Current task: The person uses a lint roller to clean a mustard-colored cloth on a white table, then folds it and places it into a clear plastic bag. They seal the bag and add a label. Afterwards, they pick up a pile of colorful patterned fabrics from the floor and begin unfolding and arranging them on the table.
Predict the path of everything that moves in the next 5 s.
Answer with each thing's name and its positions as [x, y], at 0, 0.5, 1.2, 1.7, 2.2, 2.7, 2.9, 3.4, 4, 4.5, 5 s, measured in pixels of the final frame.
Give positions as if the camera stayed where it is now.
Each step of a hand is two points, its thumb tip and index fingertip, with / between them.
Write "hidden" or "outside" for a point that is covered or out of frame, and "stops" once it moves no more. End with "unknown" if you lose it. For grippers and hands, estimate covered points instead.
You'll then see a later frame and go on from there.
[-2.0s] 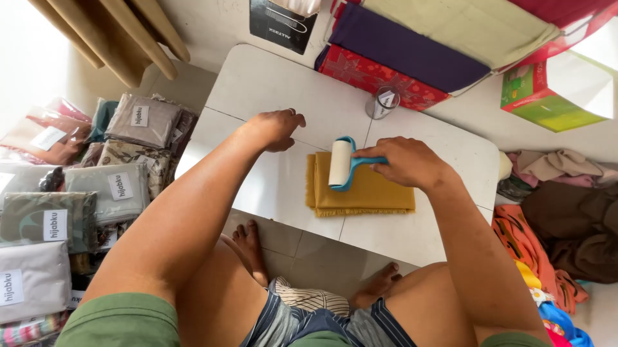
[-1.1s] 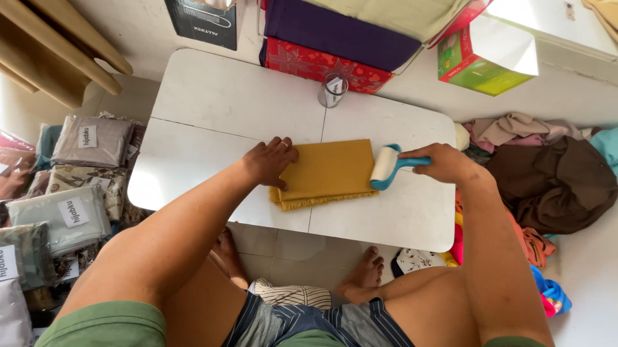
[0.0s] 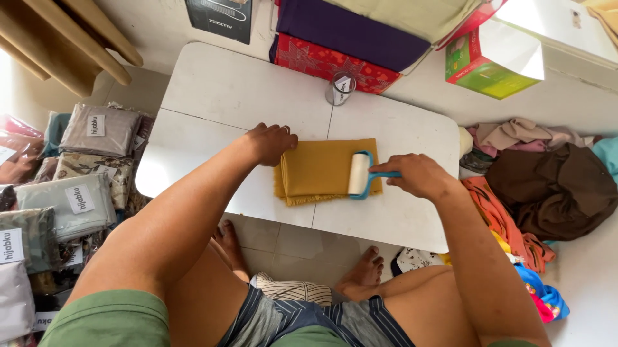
blue lint roller: [367, 174] [308, 171] [345, 115] [543, 62] [520, 74] [520, 74] [520, 74] [520, 74] [520, 74] [557, 66] [363, 158]
mustard-colored cloth: [326, 171] [329, 175] [328, 175] [337, 179] [335, 181] [320, 169] [342, 135] [325, 166] [331, 174] [331, 178] [321, 167]
left hand: [273, 159]/[292, 146] [265, 141]/[282, 132] [269, 141]/[280, 130] [294, 173]/[306, 141] [305, 172]/[325, 159] [276, 156]/[289, 136] [281, 130]/[289, 119] [285, 165]/[295, 150] [276, 182]/[293, 148] [276, 181]/[294, 145] [272, 181]/[285, 144]
right hand: [391, 181]/[374, 170] [334, 176]/[314, 167] [378, 137]/[365, 112] [536, 97]/[575, 66] [354, 174]/[352, 112] [375, 177]/[368, 164] [392, 158]/[391, 146] [357, 189]/[354, 166] [519, 84]/[546, 75] [564, 101]/[587, 78] [384, 162]/[376, 151]

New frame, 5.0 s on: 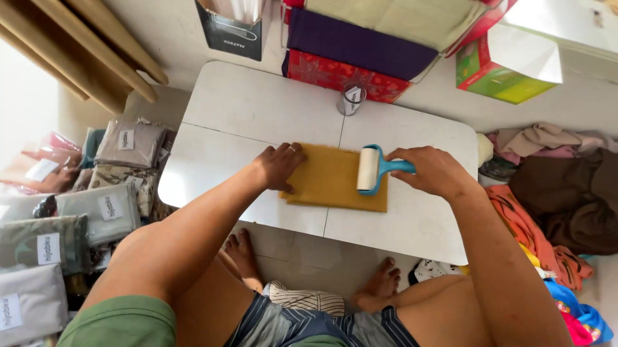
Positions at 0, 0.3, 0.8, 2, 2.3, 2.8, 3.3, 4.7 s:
blue lint roller: [377, 169] [358, 166] [313, 165] [319, 171] [391, 176] [395, 177] [398, 174] [373, 141]
left hand: [288, 193]/[301, 158] [281, 187]/[295, 156] [282, 168]/[289, 150] [295, 174]/[300, 160] [292, 187]/[301, 164] [289, 186]/[300, 162] [288, 186]/[299, 163] [324, 143]/[331, 150]
right hand: [397, 172]/[389, 161] [376, 168]/[368, 158] [326, 166]/[319, 157] [337, 174]/[329, 164] [410, 178]/[402, 167] [412, 176]/[406, 167] [416, 175]/[409, 165] [398, 162]/[395, 139]

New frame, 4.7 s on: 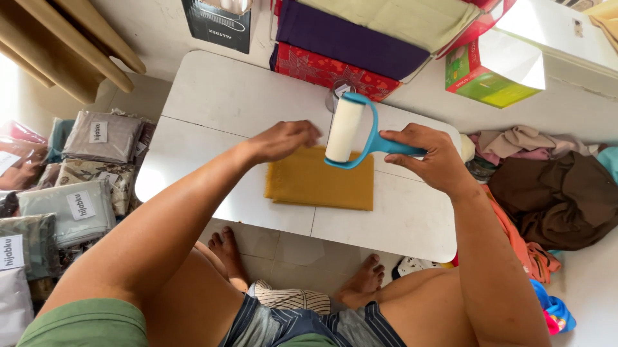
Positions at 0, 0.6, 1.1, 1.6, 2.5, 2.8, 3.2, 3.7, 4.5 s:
blue lint roller: [359, 135] [362, 132] [375, 171] [364, 166] [291, 157] [326, 169] [284, 177] [299, 182] [309, 178]
left hand: [309, 136]/[316, 143] [338, 134]/[337, 138] [269, 178]/[285, 154] [271, 171]/[281, 156] [262, 156]/[268, 143] [263, 155]/[268, 142] [271, 155]/[275, 142] [278, 165]/[284, 152] [268, 180]/[281, 154]
right hand: [385, 159]/[382, 135] [384, 152]/[382, 130] [392, 172]/[385, 163] [387, 171]/[378, 159] [310, 167]/[303, 155] [342, 176]/[338, 165] [305, 188]/[299, 177] [326, 194]/[315, 180] [335, 187]/[323, 172]

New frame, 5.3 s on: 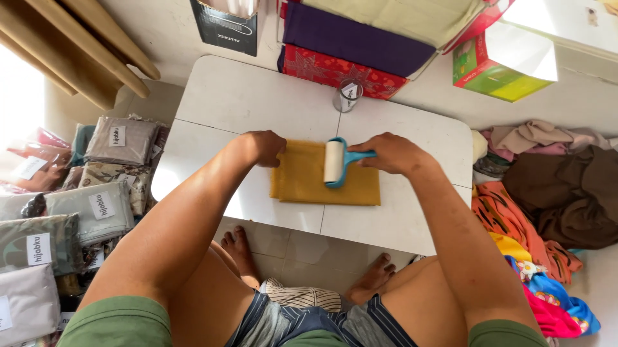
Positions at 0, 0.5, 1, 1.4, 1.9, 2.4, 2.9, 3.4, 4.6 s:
blue lint roller: [341, 161] [321, 157] [410, 159] [562, 43] [510, 81] stops
mustard-colored cloth: [324, 174] [321, 174] [327, 170] [330, 180] [330, 181] [317, 183] [337, 188] [325, 182] [337, 178]
left hand: [275, 164]/[279, 153] [279, 167]/[282, 159] [283, 159]/[286, 151] [316, 192]/[327, 164] [307, 167]/[320, 140] [336, 179]/[332, 153] [363, 184]/[348, 152] [316, 178]/[310, 170] [303, 197]/[318, 177]
right hand: [361, 164]/[350, 151] [342, 164]/[331, 150] [430, 171]/[428, 151] [553, 73]/[594, 54] [451, 85]/[487, 73] [354, 181]/[367, 180] [368, 186]/[383, 174] [333, 169]/[339, 159] [489, 66]/[565, 50]

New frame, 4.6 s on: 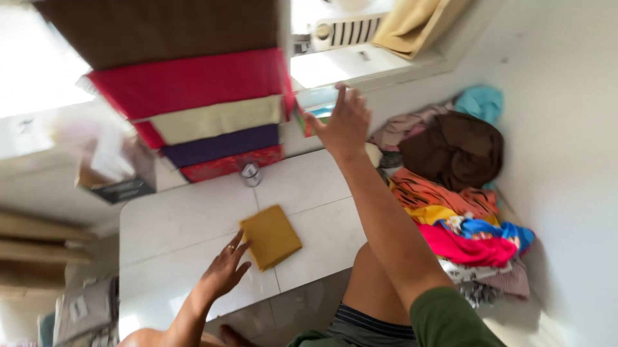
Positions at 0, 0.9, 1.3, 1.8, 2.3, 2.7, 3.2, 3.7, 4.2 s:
blue lint roller: [323, 111] [293, 219] [268, 206] [271, 211] [286, 232] [274, 218] [266, 207] [279, 241] [244, 214]
mustard-colored cloth: [270, 237] [270, 237] [264, 232] [263, 231] [264, 229] [263, 234] [261, 234] stops
left hand: [247, 266]/[249, 243] [251, 259]/[254, 248] [254, 266]/[255, 252] [259, 275]/[262, 255] [260, 273]/[260, 257] [260, 271]/[259, 259] [259, 272]/[257, 259] [257, 275]/[258, 259] [227, 259]/[225, 242]
right hand: [308, 113]/[338, 87] [309, 234]/[302, 217] [280, 219]/[275, 206] [282, 223]/[278, 210] [297, 244]/[294, 231] [287, 231]/[283, 218] [278, 216]/[273, 204] [296, 254]/[289, 240] [257, 231]/[251, 213]

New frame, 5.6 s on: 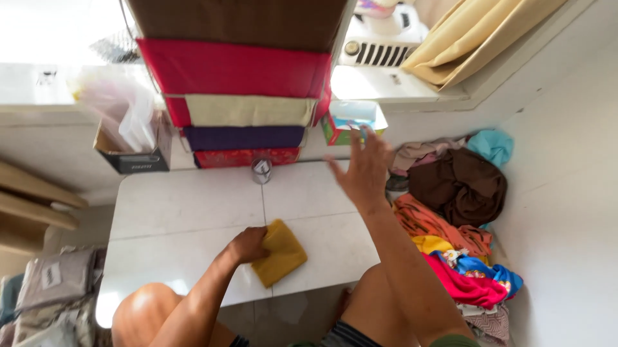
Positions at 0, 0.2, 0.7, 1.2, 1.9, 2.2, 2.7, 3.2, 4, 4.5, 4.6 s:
mustard-colored cloth: [278, 253] [283, 235] [266, 231] [269, 236] [271, 243] [273, 242] [277, 243] [281, 241] [277, 238] [274, 248] [272, 248]
left hand: [269, 256]/[265, 240] [274, 238]/[281, 214] [267, 279]/[267, 250] [243, 253]/[246, 243] [256, 263]/[252, 253] [260, 267]/[261, 257] [256, 266]/[260, 257] [261, 264]/[268, 245] [268, 280]/[265, 263] [261, 264]/[258, 260] [262, 263]/[257, 254]
right hand: [324, 160]/[351, 127] [297, 236]/[283, 193] [297, 252]/[283, 239] [258, 269]/[265, 240] [282, 250]/[278, 246] [279, 254]/[278, 244] [287, 239]/[284, 235] [292, 235]/[287, 226] [279, 257]/[265, 250] [269, 274]/[263, 258] [267, 277]/[263, 260]

